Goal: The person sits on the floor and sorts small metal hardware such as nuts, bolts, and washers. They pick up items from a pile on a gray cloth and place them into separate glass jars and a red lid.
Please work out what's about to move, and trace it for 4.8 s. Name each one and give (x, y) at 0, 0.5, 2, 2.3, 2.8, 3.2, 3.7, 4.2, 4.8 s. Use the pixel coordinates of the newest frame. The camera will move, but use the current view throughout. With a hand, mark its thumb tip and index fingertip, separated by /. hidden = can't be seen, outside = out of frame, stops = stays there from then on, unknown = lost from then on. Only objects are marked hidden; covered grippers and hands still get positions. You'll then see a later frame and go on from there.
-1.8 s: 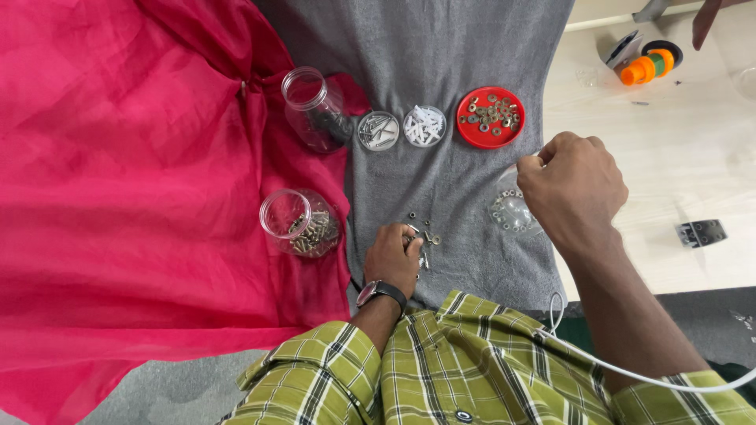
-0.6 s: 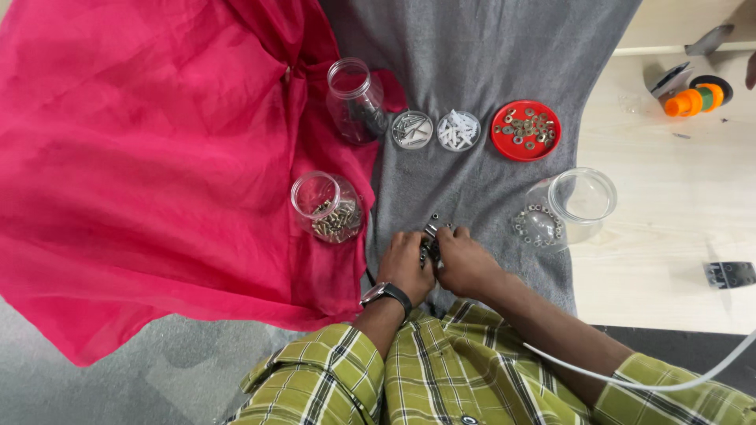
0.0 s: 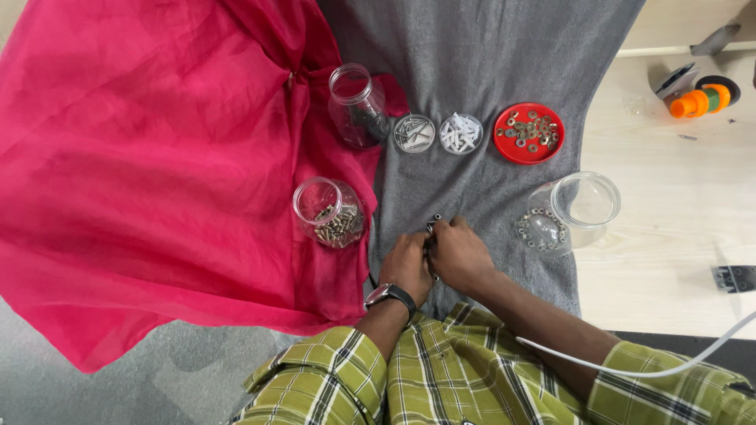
left hand: (425, 260)/(427, 237) (434, 249)/(428, 241) (445, 247)/(440, 234) (446, 247)/(440, 233) (444, 246)/(441, 237) (450, 250)/(438, 226) (446, 247)/(439, 229) (447, 248)/(439, 241) (446, 246)/(445, 236)
right hand: (434, 247)/(439, 235) (439, 243)/(435, 238) (450, 241)/(445, 241) (450, 240)/(444, 240) (447, 239)/(445, 240) (448, 239)/(446, 239) (450, 238)/(443, 239) (455, 238)/(447, 239) (450, 241)/(448, 235)

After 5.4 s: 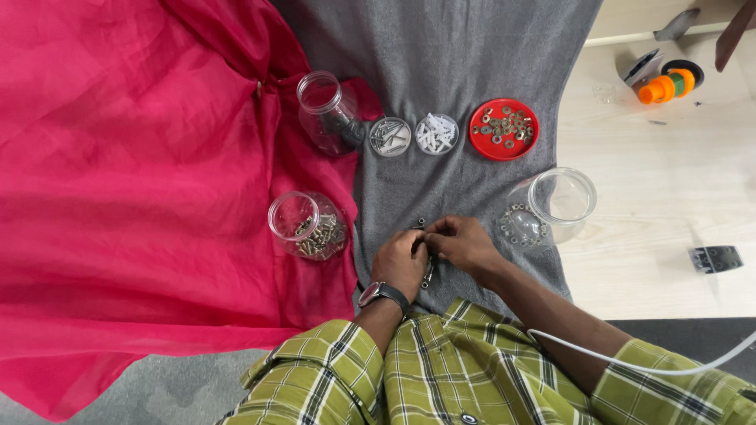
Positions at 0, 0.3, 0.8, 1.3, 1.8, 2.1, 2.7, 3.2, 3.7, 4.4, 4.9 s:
left hand: (425, 245)/(422, 233) (426, 247)/(419, 241) (423, 255)/(417, 245) (430, 256)/(419, 247) (436, 266)/(422, 244) (427, 256)/(421, 241) (421, 256)/(414, 238) (422, 257)/(416, 241) (421, 257)/(416, 241) (421, 260)/(416, 240) (414, 250)/(412, 243)
right hand: (426, 237)/(426, 236) (427, 238)/(426, 236) (436, 247)/(433, 243) (519, 189)/(520, 188) (556, 180)/(557, 176) (468, 213)/(468, 208) (427, 259)/(426, 239) (440, 254)/(440, 235) (431, 255)/(433, 243) (426, 246)/(431, 242) (422, 241)/(425, 246)

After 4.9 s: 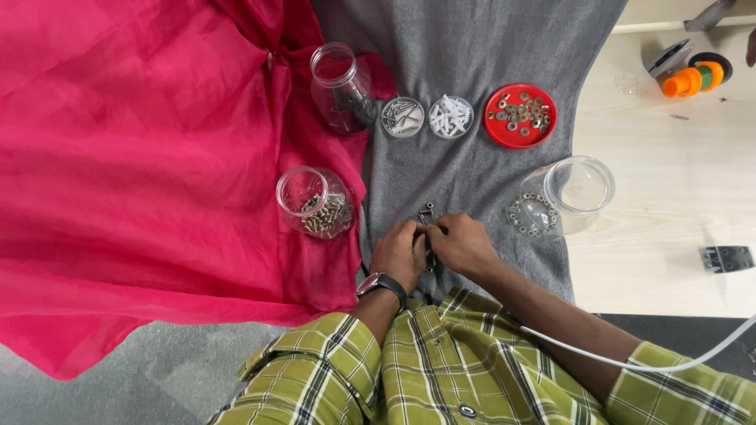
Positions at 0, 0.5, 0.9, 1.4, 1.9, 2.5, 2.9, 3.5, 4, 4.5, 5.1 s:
left hand: (423, 237)/(421, 229) (414, 236)/(421, 223) (418, 249)/(423, 233) (410, 244)/(413, 230) (388, 247)/(381, 223) (397, 262)/(391, 241) (395, 266)/(389, 235) (401, 251)/(394, 237) (405, 245)/(399, 231) (404, 242)/(397, 232) (400, 239)/(393, 232)
right hand: (432, 228)/(434, 233) (446, 190)/(446, 184) (495, 107)/(491, 115) (464, 142)/(460, 140) (412, 270)/(401, 246) (420, 233)/(414, 226) (402, 257)/(395, 233) (418, 238)/(417, 221) (410, 232)/(409, 226) (412, 224)/(410, 216) (408, 237)/(401, 227)

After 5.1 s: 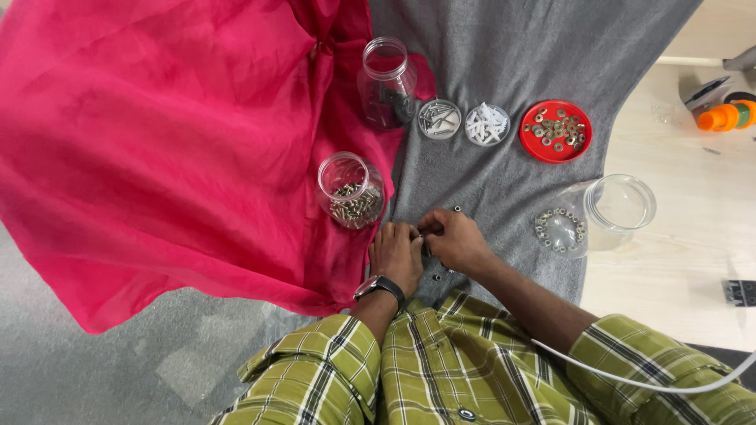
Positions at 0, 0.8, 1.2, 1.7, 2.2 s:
right hand: (429, 240)/(422, 229) (424, 238)/(419, 233) (424, 240)/(420, 231) (424, 236)/(427, 233) (410, 199)/(414, 190)

